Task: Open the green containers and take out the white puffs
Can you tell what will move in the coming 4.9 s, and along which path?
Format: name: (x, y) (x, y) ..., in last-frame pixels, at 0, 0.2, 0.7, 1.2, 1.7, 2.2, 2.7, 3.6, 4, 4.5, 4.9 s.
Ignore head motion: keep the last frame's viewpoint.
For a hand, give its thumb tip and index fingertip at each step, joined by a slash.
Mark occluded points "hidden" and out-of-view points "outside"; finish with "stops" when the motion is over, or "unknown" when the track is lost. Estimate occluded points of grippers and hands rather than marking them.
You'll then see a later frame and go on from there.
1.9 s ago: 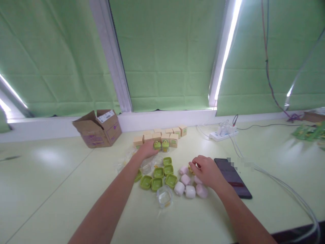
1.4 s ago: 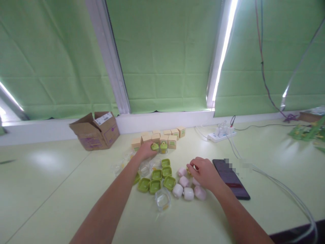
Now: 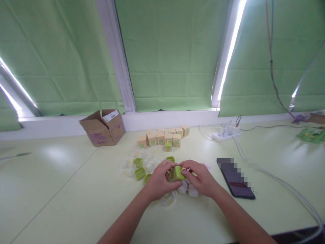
green container lid: (178, 172) (179, 172) (185, 167) (189, 162) (188, 162) (188, 163) (185, 170) (179, 173) (174, 175) stops
clear plastic container body: (172, 176) (172, 175) (169, 172) (145, 169) (127, 177) stops
white puff: hidden hidden (181, 172) (185, 167) (185, 167) (184, 167) (182, 176) (182, 178) (180, 176) stops
small yellow ring handle: (183, 170) (184, 170) (190, 162) (194, 158) (193, 158) (193, 159) hidden hidden hidden hidden hidden
left hand: (181, 184)/(181, 167) (181, 184)/(181, 168) (176, 180)/(176, 165) (145, 176)/(152, 164) (127, 184)/(131, 176) (130, 173)/(127, 166) (163, 172)/(171, 161) (177, 186)/(181, 171) (177, 185)/(179, 171) (177, 187)/(180, 171) (176, 178)/(179, 168)
right hand: (185, 172)/(180, 170) (185, 171)/(179, 169) (190, 163)/(187, 166) (194, 158)/(192, 163) (193, 159)/(191, 164) (192, 159)/(190, 164) (187, 164)/(186, 170) (186, 169)/(182, 168) (180, 183)/(177, 171) (180, 184)/(179, 173) (180, 183)/(177, 170)

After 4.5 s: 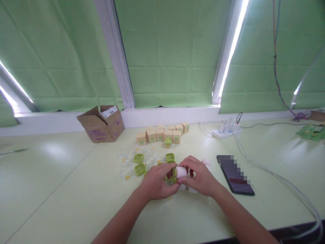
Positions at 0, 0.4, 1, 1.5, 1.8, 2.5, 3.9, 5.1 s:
green container lid: (174, 174) (174, 171) (174, 173) (173, 173) (176, 171) (174, 168) (175, 167) (176, 175)
white puff: (181, 173) (181, 171) (181, 173) (180, 175) (183, 171) (193, 155) (205, 157) (207, 156)
left hand: (177, 183)/(179, 168) (175, 175)/(179, 165) (176, 177)/(180, 175) (174, 178)/(178, 178) (176, 179)/(180, 163) (173, 175)/(174, 161) (173, 175)/(176, 160) (179, 182)/(182, 167)
right hand: (179, 181)/(179, 170) (179, 179)/(177, 167) (178, 182)/(173, 169) (178, 181)/(174, 170) (180, 177)/(178, 166) (194, 159)/(192, 149) (203, 153)/(204, 146) (181, 173)/(181, 178)

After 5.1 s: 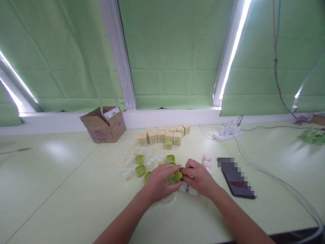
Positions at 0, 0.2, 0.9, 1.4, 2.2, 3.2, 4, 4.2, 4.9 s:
green container lid: (176, 176) (177, 176) (177, 175) (177, 176) (177, 173) (147, 160) (137, 182) (138, 181) (138, 184)
small yellow ring handle: hidden hidden hidden hidden (181, 172) (197, 165) (196, 165) (196, 165) hidden
left hand: (179, 184)/(182, 168) (179, 183)/(182, 169) (178, 181)/(182, 166) (178, 182)/(182, 169) (174, 180)/(178, 167) (144, 166)/(148, 155) (131, 187)/(137, 179) (132, 188)/(138, 178) (152, 167)/(149, 169)
right hand: (182, 175)/(182, 179) (182, 175)/(182, 179) (182, 172)/(183, 176) (182, 175)/(183, 177) (185, 176)/(185, 178) (199, 165)/(198, 168) (197, 165)/(199, 168) (197, 164)/(199, 167) (191, 169)/(193, 173)

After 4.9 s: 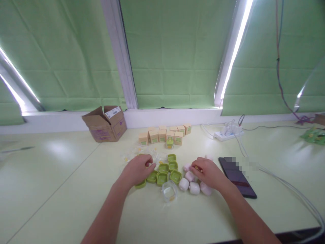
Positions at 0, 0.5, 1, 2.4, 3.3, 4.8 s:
green container lid with puff: (170, 142) (170, 142) (170, 140) (173, 150) (181, 172) (181, 175)
clear plastic container body: (170, 147) (170, 147) (170, 144) (172, 155) (175, 174) (176, 176)
left hand: (154, 166)/(151, 168) (170, 160)/(167, 162) (175, 145)/(167, 145) (175, 155)/(170, 152) (181, 182)/(184, 168) (180, 184)/(181, 172)
right hand: (193, 168)/(194, 173) (191, 169)/(194, 174) (191, 168)/(194, 174) (191, 168)/(194, 174) (185, 174)/(192, 181) (187, 173)/(189, 181)

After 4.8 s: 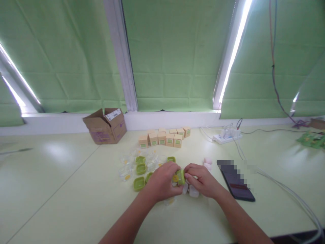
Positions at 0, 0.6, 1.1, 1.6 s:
green container lid with puff: (181, 177) (185, 173) (192, 163) (192, 162)
clear plastic container body: (175, 178) (174, 176) (177, 185) (181, 200)
left hand: (180, 186)/(181, 174) (179, 184)/(179, 171) (180, 195)/(187, 178) (182, 214)/(190, 196)
right hand: (187, 175)/(189, 184) (190, 170)/(192, 181) (197, 161)/(194, 168) (198, 160)/(196, 168)

